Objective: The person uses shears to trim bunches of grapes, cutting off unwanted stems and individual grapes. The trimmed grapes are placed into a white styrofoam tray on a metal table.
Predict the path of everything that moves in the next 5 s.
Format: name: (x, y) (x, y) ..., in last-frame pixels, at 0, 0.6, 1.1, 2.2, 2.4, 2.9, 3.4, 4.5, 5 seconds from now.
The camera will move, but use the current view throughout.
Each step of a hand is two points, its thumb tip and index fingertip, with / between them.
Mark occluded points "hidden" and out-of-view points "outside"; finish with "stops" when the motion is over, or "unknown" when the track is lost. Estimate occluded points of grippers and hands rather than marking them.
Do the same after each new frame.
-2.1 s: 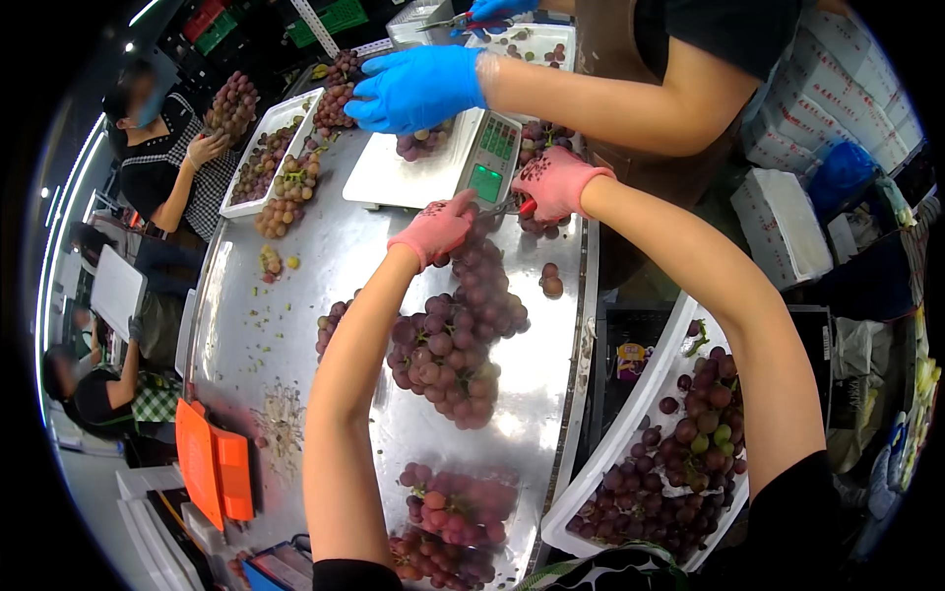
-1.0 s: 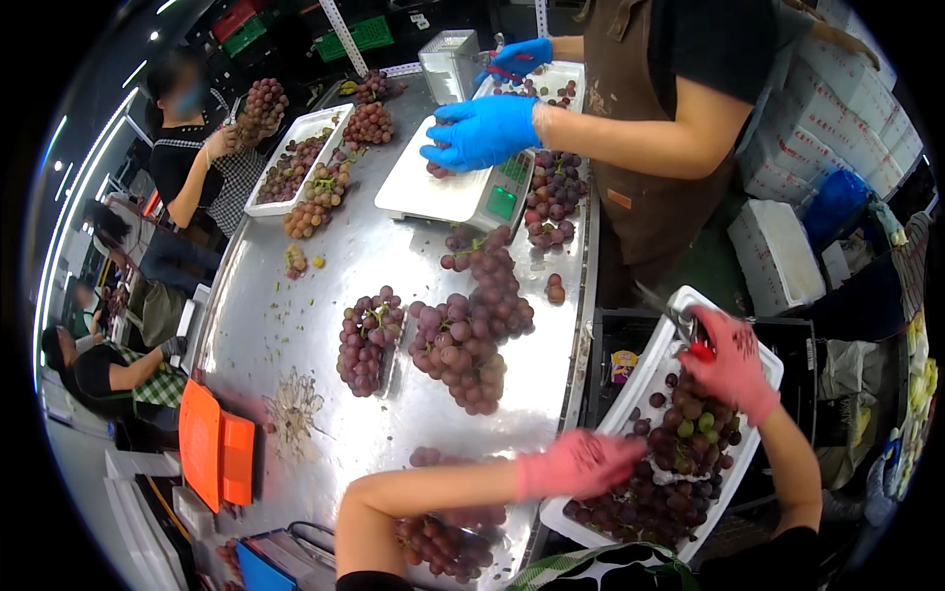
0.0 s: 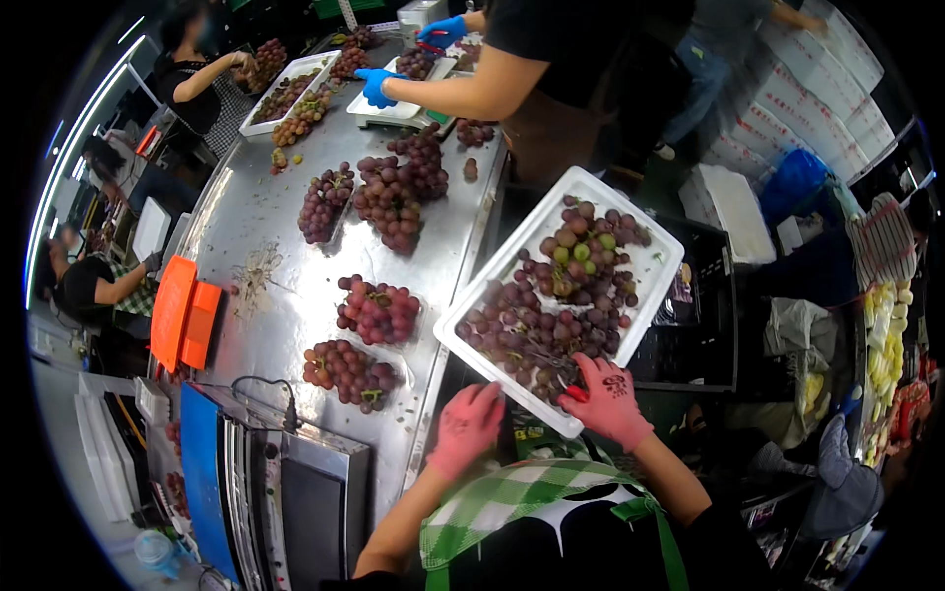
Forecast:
red-handled metal shears: (567, 378) (646, 316) (638, 265) (619, 274) (614, 286) (611, 273) (609, 287) (631, 315) (637, 313)
bunch of purple and green grapes: (582, 254) (582, 254) (582, 254) (572, 285) (562, 308) (553, 319) (538, 324) (555, 339) (556, 338)
left hand: (500, 403)/(499, 386) (518, 406)/(517, 389) (502, 346)/(500, 330) (556, 253)/(533, 247) (530, 288)/(523, 277) (524, 315)/(526, 303) (508, 307)/(516, 296) (542, 312)/(548, 300) (548, 312)/(550, 304)
right hand: (565, 398)/(580, 357) (633, 320)/(631, 324) (638, 247)/(627, 254) (626, 266)/(596, 257) (618, 285)/(592, 275) (608, 286)/(585, 272) (610, 308)/(615, 265) (655, 331)/(653, 303) (668, 318)/(653, 286)

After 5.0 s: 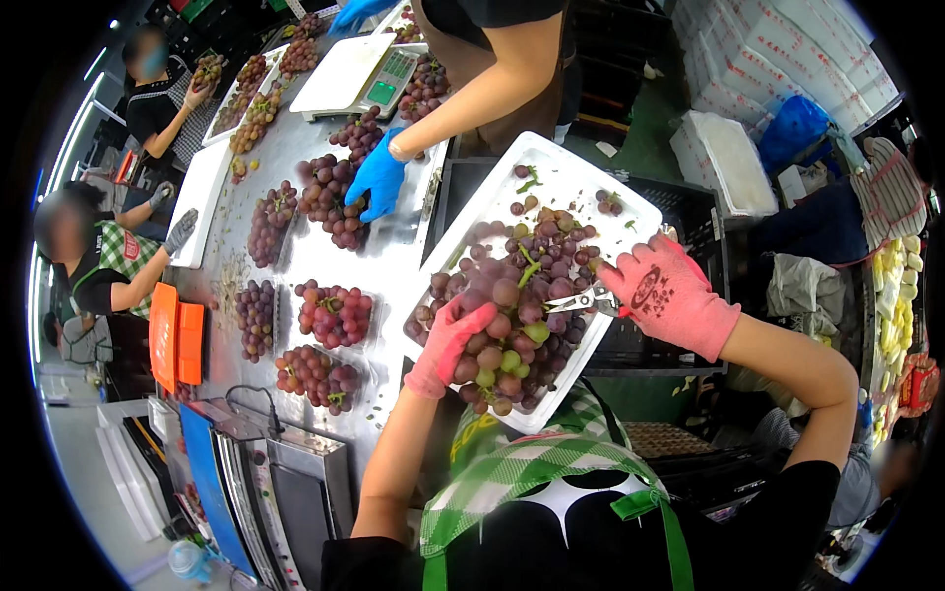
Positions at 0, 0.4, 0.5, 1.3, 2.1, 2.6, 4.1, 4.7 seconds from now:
red-handled metal shears: (594, 300) (589, 303) (588, 304) (580, 310) (578, 305) (581, 299) (564, 288) (571, 285)
left hand: (488, 307)/(497, 294) (495, 306)/(509, 295) (497, 306)/(509, 295) (507, 300)/(515, 289) (502, 317)/(513, 307) (510, 314)/(517, 293) (512, 318)/(516, 309) (478, 300)/(488, 278)
right hand: (633, 304)/(612, 268) (625, 297)/(605, 269) (624, 300)/(605, 271) (621, 317)/(600, 274) (610, 325)/(608, 295) (620, 309)/(611, 286) (595, 267)/(587, 263) (621, 298)/(608, 262)

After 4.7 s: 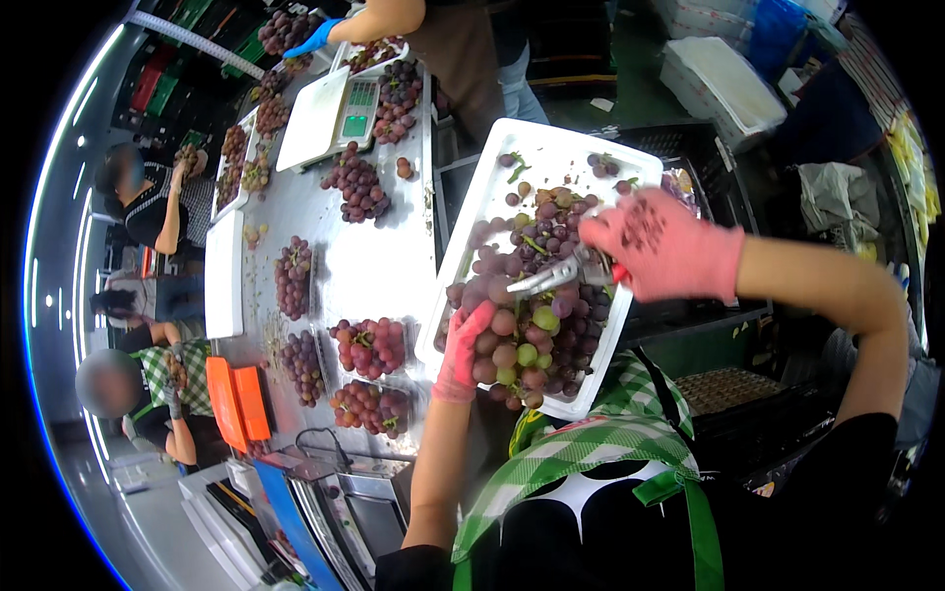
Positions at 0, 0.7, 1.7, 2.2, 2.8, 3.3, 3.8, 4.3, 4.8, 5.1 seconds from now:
red-handled metal shears: (570, 269) (564, 297) (573, 282) (552, 297) (545, 287) (547, 289) (563, 267) (596, 264) (575, 285) (577, 283)
bunch of purple and green grapes: (520, 328) (524, 322) (521, 324) (524, 328) (527, 335) (537, 347) (543, 330) (540, 314) stops
right hand: (627, 268)/(602, 235) (604, 303)/(599, 274) (620, 295)/(612, 263) (599, 282)/(594, 267) (578, 253)/(566, 241) (574, 250)/(566, 241) (593, 233)/(588, 223) (649, 261)/(623, 228) (622, 277)/(601, 250) (619, 277)/(602, 251)

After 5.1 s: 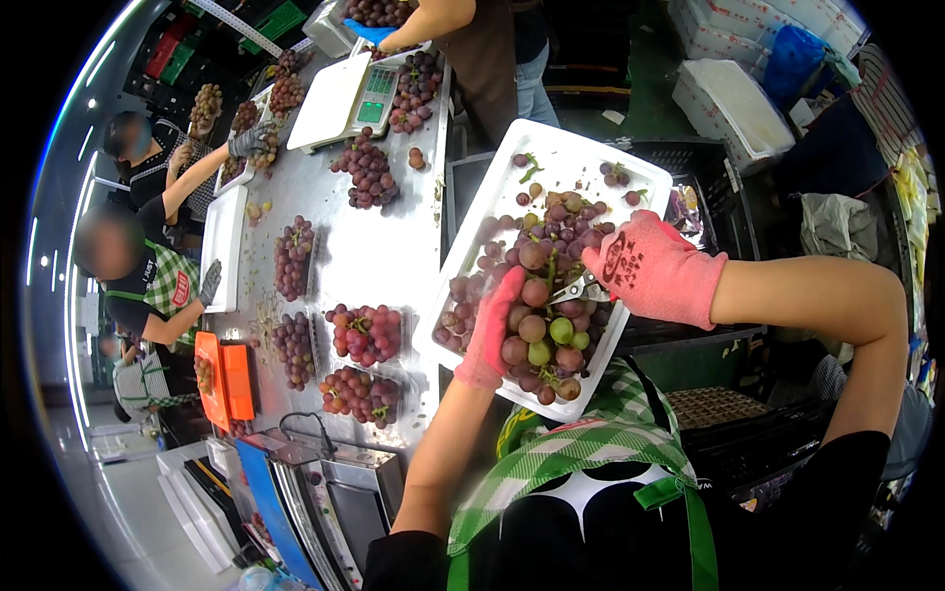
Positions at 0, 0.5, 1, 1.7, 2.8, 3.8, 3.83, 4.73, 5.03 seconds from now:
red-handled metal shears: (585, 285) (596, 273) (589, 290) (557, 304) (566, 292) (596, 283) (597, 288) (558, 331) (557, 325)
bunch of purple and green grapes: (548, 312) (544, 314) (520, 304) (515, 298) (491, 282) (468, 285) (466, 286) (470, 279) (479, 278)
left hand: (518, 269)/(553, 258) (518, 271)/(549, 267) (471, 283)/(485, 264) (476, 286)/(490, 259) (454, 270)/(462, 245) (438, 281)/(427, 251) (436, 282)/(425, 252) (462, 297)/(438, 282) (472, 299)/(446, 284)
right hand: (625, 283)/(612, 256) (638, 274)/(624, 251) (634, 303)/(626, 269) (604, 289)/(586, 264) (614, 307)/(603, 261) (625, 314)/(628, 269) (619, 321)/(623, 275) (578, 361)/(590, 323) (583, 346)/(597, 317)

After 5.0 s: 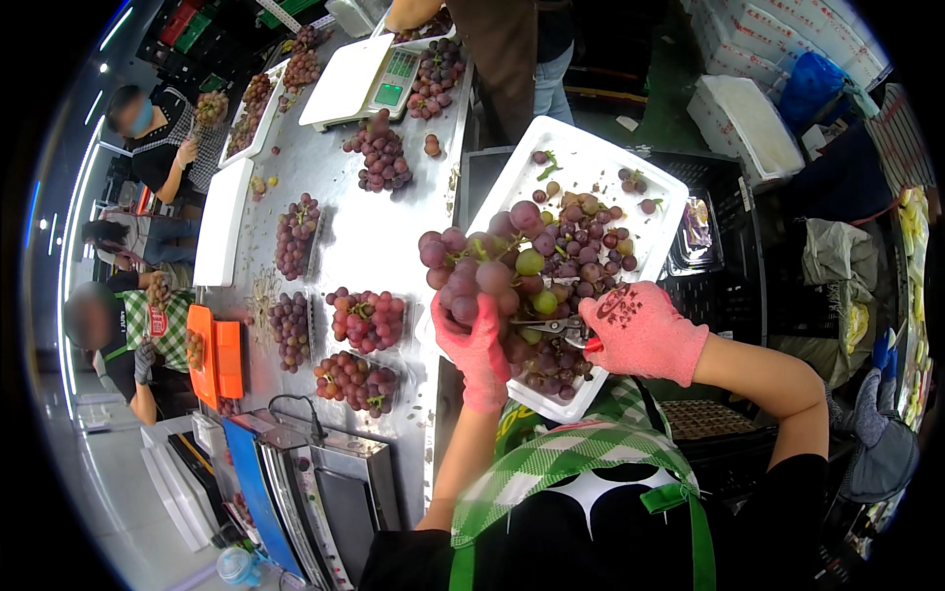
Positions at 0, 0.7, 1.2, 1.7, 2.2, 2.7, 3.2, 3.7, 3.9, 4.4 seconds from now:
red-handled metal shears: (569, 327) (592, 320) (589, 315) (579, 310) (572, 307) (581, 313) (564, 334) (561, 324) (567, 323) (576, 318)
bunch of purple and green grapes: (495, 273) (513, 273) (521, 272) (532, 265) (527, 259) (496, 271) (488, 280) (495, 280) (499, 282) (503, 275)
left hand: (487, 294)/(460, 277) (506, 285)/(479, 269) (520, 289)/(480, 269) (534, 287)/(489, 267) (529, 280)/(488, 260) (478, 269)/(461, 259) (446, 274)/(448, 250) (463, 282)/(464, 265) (471, 285)/(468, 273) (482, 280)/(471, 275)
right hand: (593, 350)/(609, 322) (630, 338)/(635, 317) (620, 328)/(624, 313) (609, 323)/(621, 305) (604, 314)/(604, 296) (609, 336)/(619, 304) (565, 369)/(584, 340) (565, 355)/(588, 324) (575, 356)/(595, 324) (594, 350)/(605, 327)

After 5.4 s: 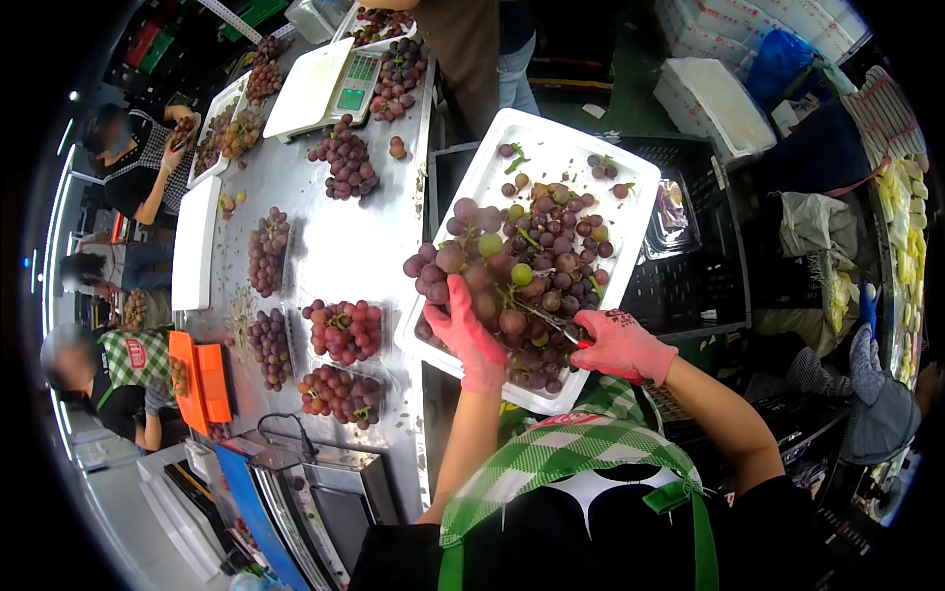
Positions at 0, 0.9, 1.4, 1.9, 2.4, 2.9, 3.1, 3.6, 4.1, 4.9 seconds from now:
red-handled metal shears: (567, 328) (557, 342) (549, 336) (543, 325) (543, 324) (549, 322) (540, 341) (540, 334) (546, 321) (572, 309)
bunch of purple and green grapes: (478, 273) (484, 282) (479, 273) (465, 258) (475, 260) (460, 268) stops
left hand: (452, 281)/(446, 267) (439, 284)/(454, 258) (444, 280)/(446, 260) (453, 267)/(425, 265) (484, 280)/(434, 272) (435, 279)/(425, 258) (421, 283)/(417, 254) (417, 287)/(423, 257) (421, 286)/(427, 263) (420, 287)/(421, 253)
right hand: (577, 355)/(583, 335) (563, 370)/(557, 379) (551, 355)/(556, 375) (537, 356)/(557, 352) (545, 345)/(566, 321) (552, 355)/(565, 345) (538, 376)/(550, 375) (556, 366)/(574, 334) (576, 342)/(581, 313) (569, 353)/(579, 334)

